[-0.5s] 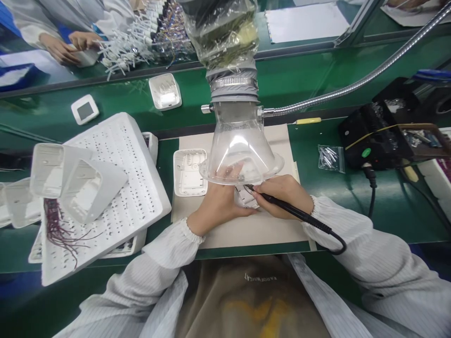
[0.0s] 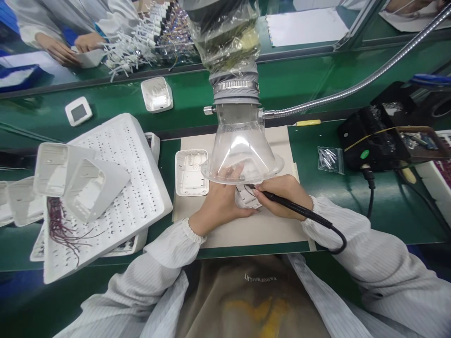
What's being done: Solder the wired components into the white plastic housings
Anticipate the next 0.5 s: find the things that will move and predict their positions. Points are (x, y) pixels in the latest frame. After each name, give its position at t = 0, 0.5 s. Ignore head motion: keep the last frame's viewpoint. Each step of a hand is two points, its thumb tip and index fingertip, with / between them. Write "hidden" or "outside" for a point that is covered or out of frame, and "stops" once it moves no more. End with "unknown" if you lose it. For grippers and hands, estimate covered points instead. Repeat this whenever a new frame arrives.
black soldering iron: (286, 203) (304, 205)
right hand: (256, 192)/(260, 198) (272, 189)/(271, 195)

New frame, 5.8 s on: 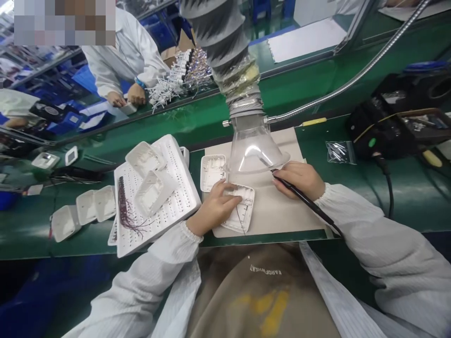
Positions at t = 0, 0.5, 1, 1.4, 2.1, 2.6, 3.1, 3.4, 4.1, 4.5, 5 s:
black soldering iron: (297, 192) (301, 194) (302, 188) (299, 185) (300, 186) (299, 189) (296, 189) (295, 191) (308, 179) (300, 184) (295, 187)
flat white plastic housing: (238, 208) (242, 207) (262, 178) (261, 176) (259, 175) (259, 175) (259, 175) (259, 175) (264, 177) (264, 180) (263, 181)
small round component with wires: (237, 207) (243, 206) (264, 182) (265, 184) (264, 184) (264, 185) (264, 185) (264, 185) (270, 181) (267, 186) (266, 186)
left hand: (236, 200)/(244, 200) (238, 243)/(246, 204) (273, 197)/(264, 178) (273, 197)/(264, 169) (273, 196)/(263, 167) (274, 194)/(265, 167) (274, 194)/(266, 166) (274, 195)/(266, 167) (270, 198)/(265, 167) (271, 204)/(263, 161) (271, 203)/(263, 161)
right hand: (275, 181)/(272, 177) (277, 180)/(273, 179) (280, 182)/(277, 184) (275, 181)/(271, 181) (276, 180)/(270, 179) (274, 182)/(272, 183) (274, 182)/(272, 184) (272, 183)/(271, 186) (282, 174)/(286, 179) (274, 183)/(275, 183) (269, 184)/(268, 185)

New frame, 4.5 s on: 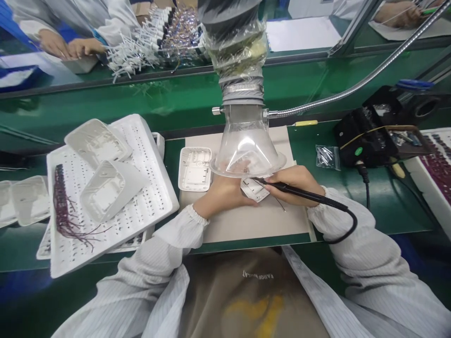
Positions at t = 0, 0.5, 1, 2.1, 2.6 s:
flat white plastic housing: (254, 182) (253, 183) (254, 183) (255, 182) (249, 211)
small round component with wires: (256, 188) (255, 188) (256, 186) (258, 184) (240, 205)
left hand: (259, 207)/(254, 161) (259, 206)/(254, 161) (259, 206)/(253, 159) (258, 206)/(252, 159) (227, 221)/(233, 214)
right hand: (266, 188)/(267, 187) (261, 187)/(259, 188) (263, 184)/(259, 183) (267, 185)/(266, 184) (275, 178)/(273, 174)

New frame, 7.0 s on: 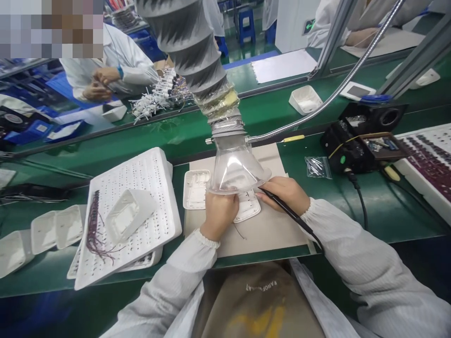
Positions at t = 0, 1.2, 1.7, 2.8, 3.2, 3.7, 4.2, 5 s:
black soldering iron: (282, 204) (284, 208) (282, 210) (281, 219) (280, 220) (280, 222) (282, 213) (278, 210)
small round component with wires: (237, 225) (242, 224) (244, 217) (246, 217) (245, 218) (245, 218) (245, 212) (241, 204)
left hand: (235, 192)/(238, 188) (254, 238)/(247, 206) (251, 224)/(246, 204) (253, 223)/(245, 207) (254, 223)/(244, 208) (254, 223)/(247, 205) (254, 225)/(245, 202) (253, 225)/(245, 182)
right hand: (258, 195)/(257, 191) (260, 203)/(261, 206) (258, 204)/(262, 209) (256, 207)/(264, 215) (255, 207)/(263, 214) (255, 209)/(262, 216) (259, 205)/(266, 213) (253, 209)/(255, 210)

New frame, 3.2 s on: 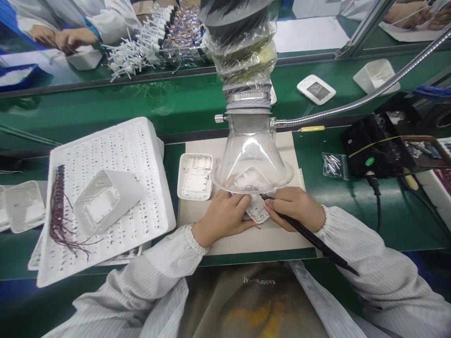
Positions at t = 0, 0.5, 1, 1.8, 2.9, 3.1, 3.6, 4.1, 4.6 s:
black soldering iron: (297, 225) (296, 227) (301, 218) (294, 213) (298, 210) (298, 207) (320, 201) (308, 204) (305, 205)
flat white plastic housing: (253, 197) (253, 197) (257, 200) (258, 202) (259, 204) (259, 204) (262, 203) (228, 247) (86, 91)
small round component with wires: (251, 214) (251, 214) (251, 208) (248, 199) (248, 202) (248, 202) (249, 197) (218, 242) hidden
left hand: (260, 221)/(250, 203) (261, 221)/(254, 200) (260, 223)/(252, 196) (258, 222)/(256, 175) (260, 220)/(253, 176) (259, 220)/(252, 176) (257, 233)/(249, 184) (210, 269)/(226, 265) (100, 85)/(87, 81)
right hand: (268, 207)/(275, 215) (267, 209)/(274, 216) (273, 206)/(281, 215) (265, 209)/(266, 209) (268, 203)/(274, 210) (269, 202)/(274, 209) (289, 191)/(286, 190) (283, 193)/(279, 187) (284, 191)/(277, 190)

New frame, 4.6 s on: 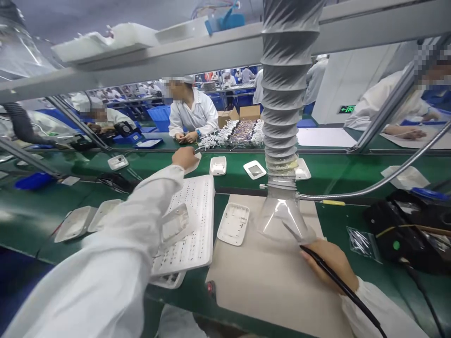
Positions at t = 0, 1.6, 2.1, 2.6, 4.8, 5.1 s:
small round component with wires: hidden hidden (154, 193) hidden (266, 250) (266, 250)
deep white plastic shell: (302, 169) (302, 169) (302, 169) (302, 169) (216, 157) (191, 179)
left hand: (199, 159)/(193, 157) (159, 193)/(163, 188) (155, 197)/(162, 193) unknown

